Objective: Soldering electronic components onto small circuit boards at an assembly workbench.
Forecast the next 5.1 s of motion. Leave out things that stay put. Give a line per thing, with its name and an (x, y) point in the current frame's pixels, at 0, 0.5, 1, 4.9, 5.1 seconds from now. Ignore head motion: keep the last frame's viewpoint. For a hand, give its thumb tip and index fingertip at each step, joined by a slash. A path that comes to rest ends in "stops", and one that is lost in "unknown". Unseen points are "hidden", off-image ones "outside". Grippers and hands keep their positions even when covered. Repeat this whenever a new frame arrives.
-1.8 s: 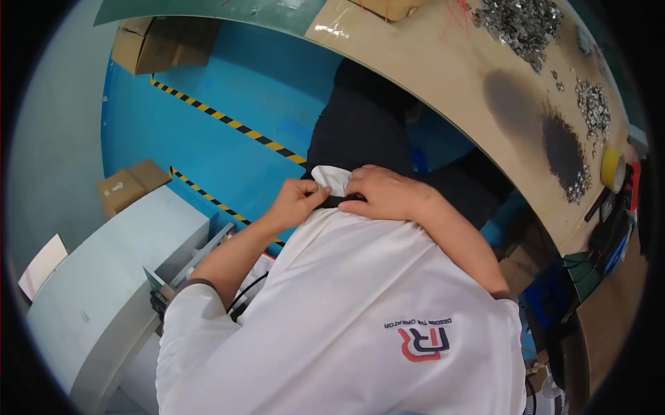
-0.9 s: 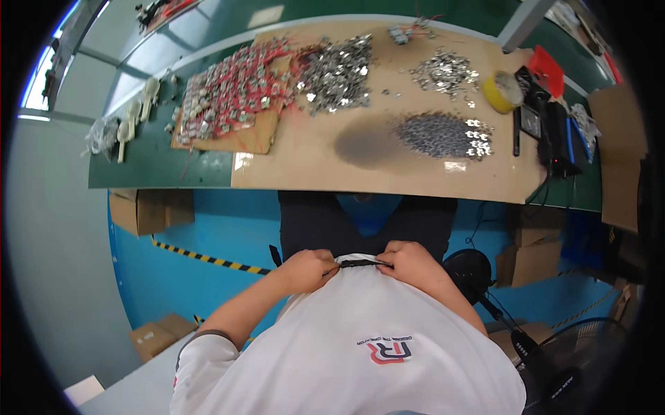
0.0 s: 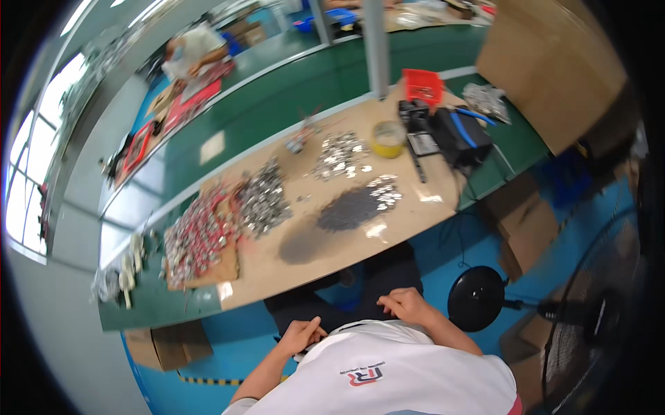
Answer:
left hand: (321, 321)/(324, 336) (315, 303)/(325, 327) (355, 316)/(352, 329) outside (328, 408)/(332, 411)
right hand: (385, 300)/(384, 303) (402, 278)/(404, 274) (408, 272)/(410, 270) unknown

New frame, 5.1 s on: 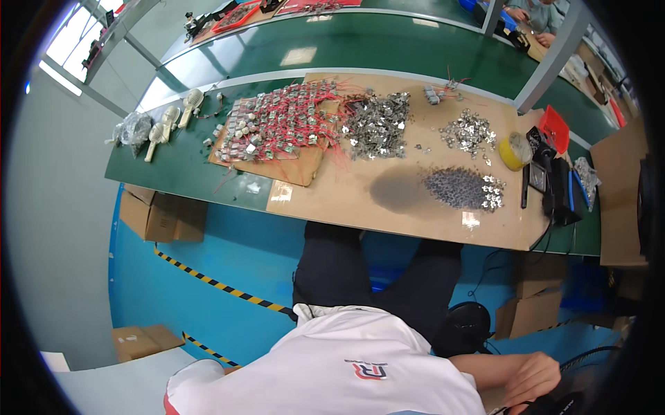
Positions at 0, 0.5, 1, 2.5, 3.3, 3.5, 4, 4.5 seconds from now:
left hand: (295, 355)/(296, 359) (291, 334)/(290, 338) (381, 267)/(360, 267) (392, 153)/(395, 161) (414, 187)/(410, 190) (406, 184)/(403, 190) (375, 180)/(374, 184) (376, 174)/(370, 181)

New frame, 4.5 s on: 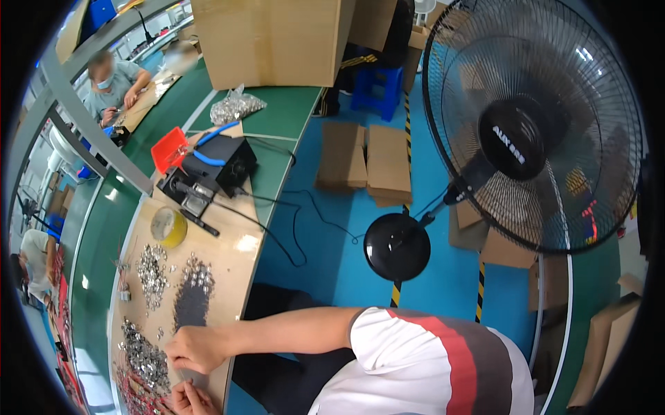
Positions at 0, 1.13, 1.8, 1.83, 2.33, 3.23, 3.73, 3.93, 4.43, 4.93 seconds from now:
black soldering iron: (199, 194) (199, 194) (199, 194) (199, 194) (199, 194) (203, 177) (212, 166) (210, 177) (175, 307) (156, 332)
small bunch of red-wired motors: (124, 288) (124, 288) (124, 288) (124, 288) (124, 288) (127, 265) (106, 246) (71, 289) hidden hidden
left hand: (185, 382)/(191, 388) (197, 378)/(201, 375) outside outside outside (129, 270)/(125, 277) (109, 265)/(103, 265) (88, 323)/(81, 317) outside outside
right hand: (181, 368)/(183, 361) (184, 363)/(184, 358) (184, 327)/(188, 329) (184, 329)/(188, 330) (171, 308)/(172, 310) (215, 169)/(216, 173) (230, 146)/(228, 146) (249, 163)/(241, 156) (157, 318)/(145, 317) (171, 347)/(160, 349)

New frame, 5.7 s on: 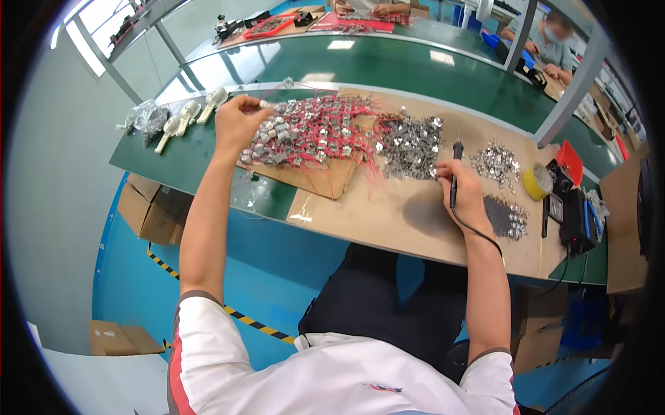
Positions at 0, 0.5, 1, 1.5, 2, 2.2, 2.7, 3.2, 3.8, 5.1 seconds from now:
black soldering iron: (456, 168) (501, 187) (501, 196) (496, 189) (497, 188) (509, 198) (507, 230) (500, 230) (499, 230) (495, 223)
motor with green circuit board and red wires: (281, 91) (438, 234) (450, 232) (450, 232) (450, 232) (450, 232) (450, 232) (450, 232) (450, 232) (462, 222)
thin solder wire: hidden hidden hidden (468, 174) (465, 189) (462, 189) (461, 201) (461, 202) (460, 203) hidden
left hand: (271, 110)/(260, 104) (399, 206)/(404, 191) (440, 196)/(436, 180) (459, 175)/(453, 175) (456, 184)/(451, 182) (454, 186)/(448, 184) (453, 196)/(448, 193) (451, 198)/(446, 196) (450, 200)/(445, 199) (456, 222)/(459, 220)
right hand: (446, 180)/(443, 167) (480, 198)/(482, 183) (479, 208)/(480, 195) (475, 208)/(477, 193) (476, 208)/(479, 191) (492, 211)/(504, 190) (499, 237)/(504, 226) (491, 237)/(493, 226) (490, 237)/(492, 225) (464, 231)/(476, 217)

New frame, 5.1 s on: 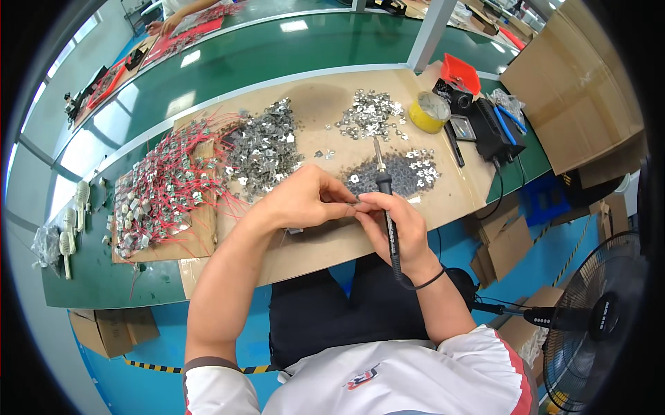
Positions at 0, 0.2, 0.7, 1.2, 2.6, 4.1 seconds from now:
black soldering iron: (387, 203) (390, 202) (379, 212) (405, 201) (404, 206) (464, 183)
motor with green circuit board and red wires: (351, 207) (350, 207) (333, 193) (340, 204) (347, 201) (343, 199)
left hand: (347, 207)/(351, 201) (344, 211)/(346, 205) (339, 189)/(330, 190) (333, 186)/(327, 184) stops
right hand: (361, 212)/(365, 195) (365, 206)/(369, 189) (359, 219)/(359, 204) (399, 197)/(393, 185) (398, 202)/(392, 189) (451, 179)/(450, 168)

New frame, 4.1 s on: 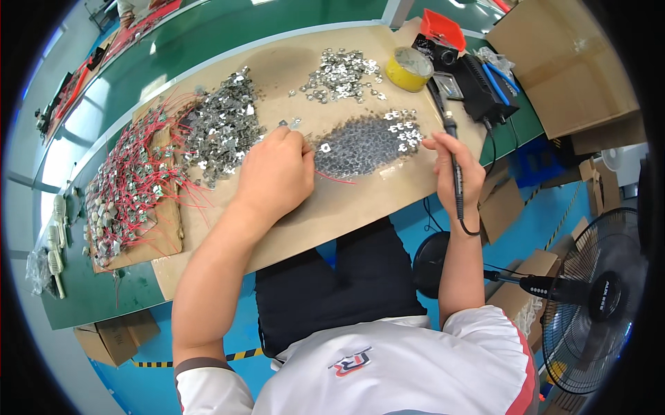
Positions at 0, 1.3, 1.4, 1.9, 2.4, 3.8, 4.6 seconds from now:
black soldering iron: (453, 147) (374, 162) (373, 163) (419, 149) (424, 183) (412, 193) (414, 189)
motor with green circuit board and red wires: (316, 171) (318, 173) (312, 174) (302, 170) (336, 176) (336, 180) (325, 181)
small metal contact plate: (325, 147) (325, 147) (325, 147) (350, 167) stops
left hand: (304, 155)/(299, 154) (306, 158)/(299, 156) (300, 157)/(294, 155) (295, 132)/(284, 123) (327, 167)/(321, 164) (324, 174)/(320, 169) (316, 168)/(326, 160)
right hand: (438, 143)/(437, 130) (361, 166)/(354, 154) (361, 166)/(353, 153) (408, 149)/(404, 125) (414, 169)/(409, 162) (399, 180)/(396, 175) (404, 175)/(400, 170)

